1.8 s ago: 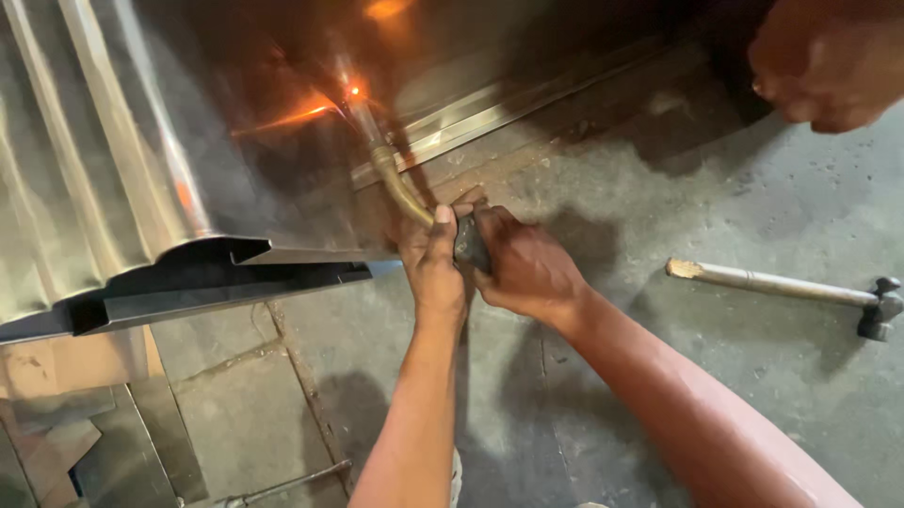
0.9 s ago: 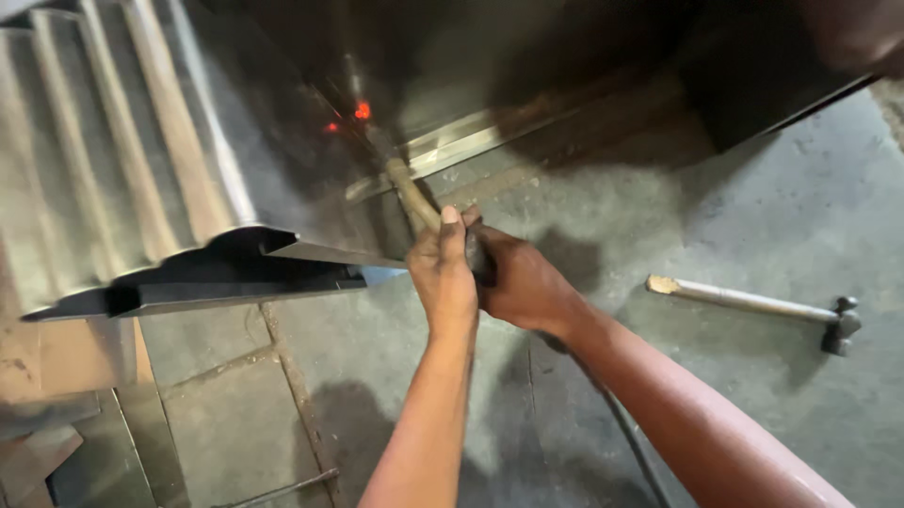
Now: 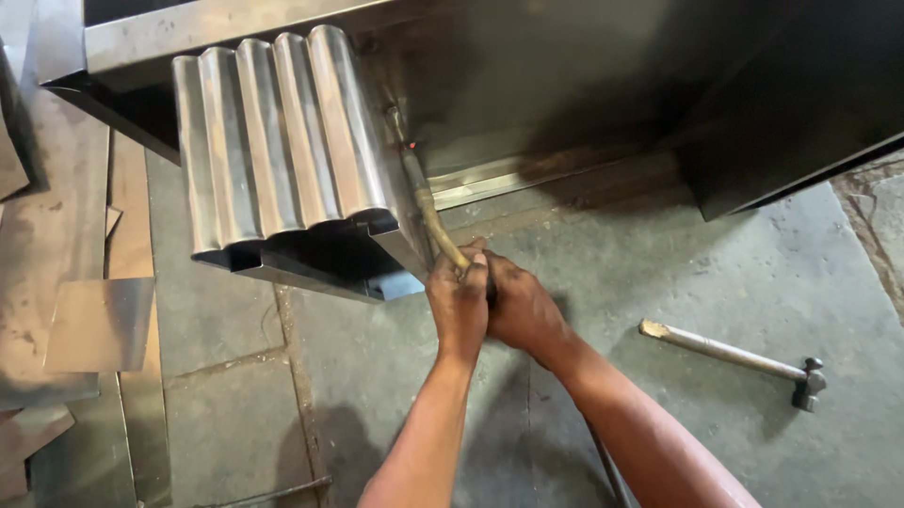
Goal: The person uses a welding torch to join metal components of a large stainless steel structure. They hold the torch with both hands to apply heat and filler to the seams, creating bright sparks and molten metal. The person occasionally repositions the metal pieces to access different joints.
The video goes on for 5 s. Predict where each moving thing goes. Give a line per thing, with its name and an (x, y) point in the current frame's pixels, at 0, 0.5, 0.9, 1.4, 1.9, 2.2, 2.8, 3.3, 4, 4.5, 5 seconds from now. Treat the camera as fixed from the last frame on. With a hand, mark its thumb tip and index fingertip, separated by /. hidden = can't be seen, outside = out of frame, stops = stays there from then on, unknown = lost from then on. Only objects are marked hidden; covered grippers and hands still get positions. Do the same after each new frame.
welding torch with black handle and curved brass neck: (477, 277) (478, 282) (505, 295) (679, 366) (874, 453) outside outside outside outside outside outside
left hand: (478, 258)/(479, 246) (482, 265)/(485, 257) (513, 285)/(515, 275) (720, 351)/(692, 357) (815, 342)/(749, 312) (752, 243)/(687, 205) (625, 346)/(602, 277) (626, 308)/(620, 273) (727, 303)/(676, 276) (732, 231)/(664, 193) (696, 205)/(653, 223)
right hand: (468, 290)/(469, 256) (469, 310)/(471, 264) (500, 318)/(511, 280) (650, 390)/(644, 384) (835, 457)/(830, 425) outside outside outside outside outside outside

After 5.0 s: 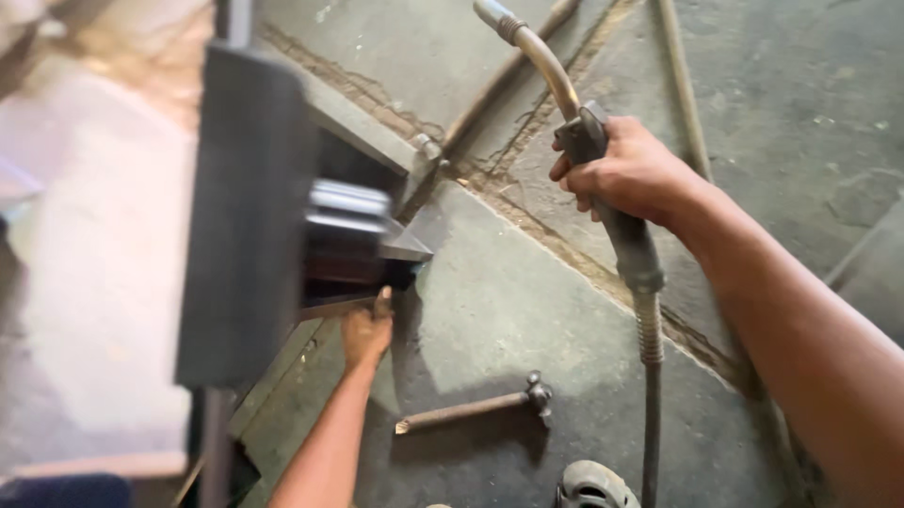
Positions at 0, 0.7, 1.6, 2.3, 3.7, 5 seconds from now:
welding torch with black handle and curved brass neck: (590, 148) (543, 270) hidden hidden (474, 246) (491, 252)
left hand: (387, 292)/(379, 319) (282, 92)/(251, 112) (300, 60)/(308, 99) (325, 86)/(331, 119) (363, 288)/(362, 310) (378, 290)/(351, 287)
right hand: (569, 183)/(555, 152) (471, 257)/(463, 247) (463, 300)/(457, 284) (390, 276)/(394, 255) (466, 279)/(454, 257) (492, 276)/(480, 261)

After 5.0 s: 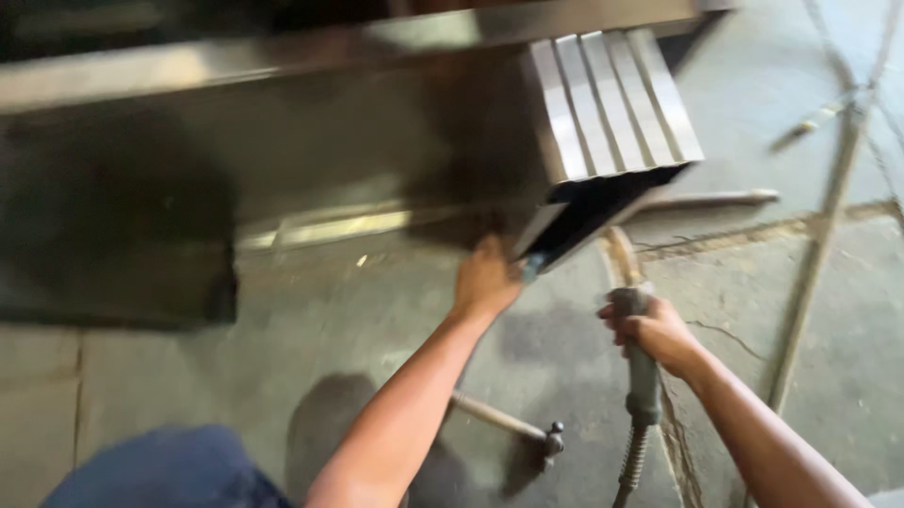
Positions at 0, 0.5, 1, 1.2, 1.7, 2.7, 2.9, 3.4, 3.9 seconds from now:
welding torch with black handle and curved brass neck: (631, 308) (625, 307) (619, 412) (587, 418) (514, 395) (472, 291) stops
left hand: (523, 261)/(498, 240) (524, 263)/(487, 215) (535, 257)/(488, 202) (525, 253)/(485, 194) (519, 256)/(483, 197) (528, 261)/(489, 195) (523, 266)/(489, 196) (525, 259)/(489, 202) (531, 262)/(514, 228)
right hand: (621, 325)/(609, 307) (615, 328)/(603, 303) (610, 434)/(597, 408) (578, 442)/(568, 423) (478, 341)/(488, 328) (463, 296)/(471, 283) stops

